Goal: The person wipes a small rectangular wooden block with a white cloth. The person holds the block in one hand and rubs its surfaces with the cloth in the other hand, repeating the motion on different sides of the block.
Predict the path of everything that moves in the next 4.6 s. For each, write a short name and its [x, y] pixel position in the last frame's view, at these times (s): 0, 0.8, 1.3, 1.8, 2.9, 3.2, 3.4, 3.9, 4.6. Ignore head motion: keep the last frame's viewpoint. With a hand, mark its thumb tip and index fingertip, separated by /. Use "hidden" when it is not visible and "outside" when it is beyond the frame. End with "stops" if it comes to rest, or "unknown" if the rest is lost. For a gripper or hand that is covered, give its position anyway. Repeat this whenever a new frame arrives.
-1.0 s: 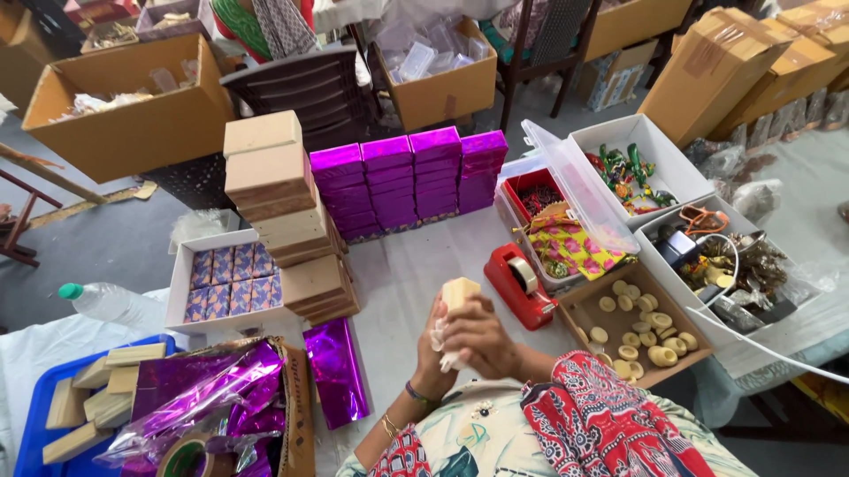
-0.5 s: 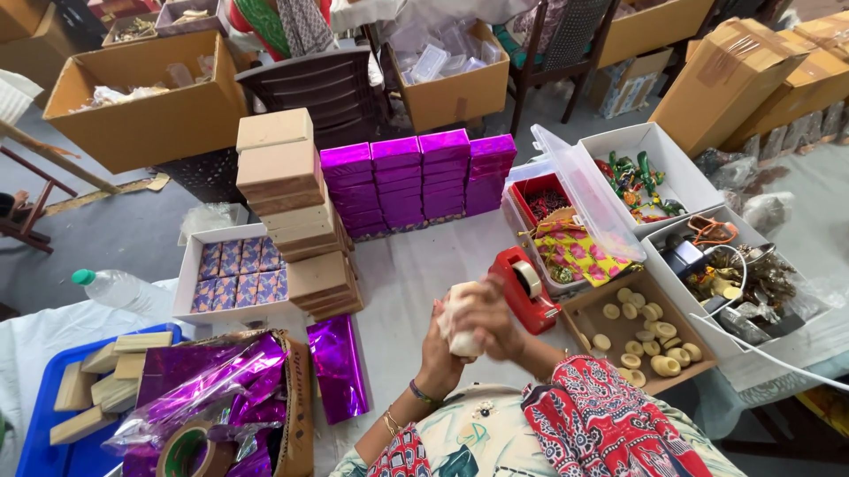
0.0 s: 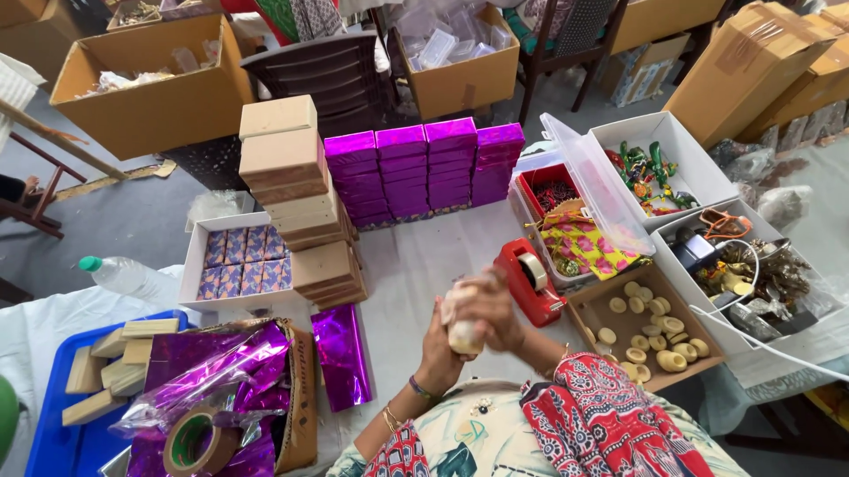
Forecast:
small rectangular wooden block: [466, 325] [468, 305] [477, 333] [455, 300] [463, 320] [462, 323] [472, 314] [472, 311] [477, 307]
white cloth: [456, 307] [452, 339] [468, 309] [456, 317] [461, 281] [448, 280] [463, 274] [471, 280] [443, 315]
left hand: [437, 306]/[468, 299] [434, 298]/[465, 287] [463, 310]/[484, 313] [441, 298]/[459, 287] [445, 308]/[454, 284] [449, 312]/[457, 291] [454, 309]/[463, 283] [489, 334]/[480, 309] [473, 330]/[466, 312]
right hand: [476, 323]/[456, 319] [470, 342]/[450, 340] [469, 297]/[476, 299] [461, 304]/[451, 285] [465, 301]/[454, 272] [456, 292]/[442, 273] [489, 272]/[468, 278] [474, 293]/[481, 290] [452, 308]/[450, 304]

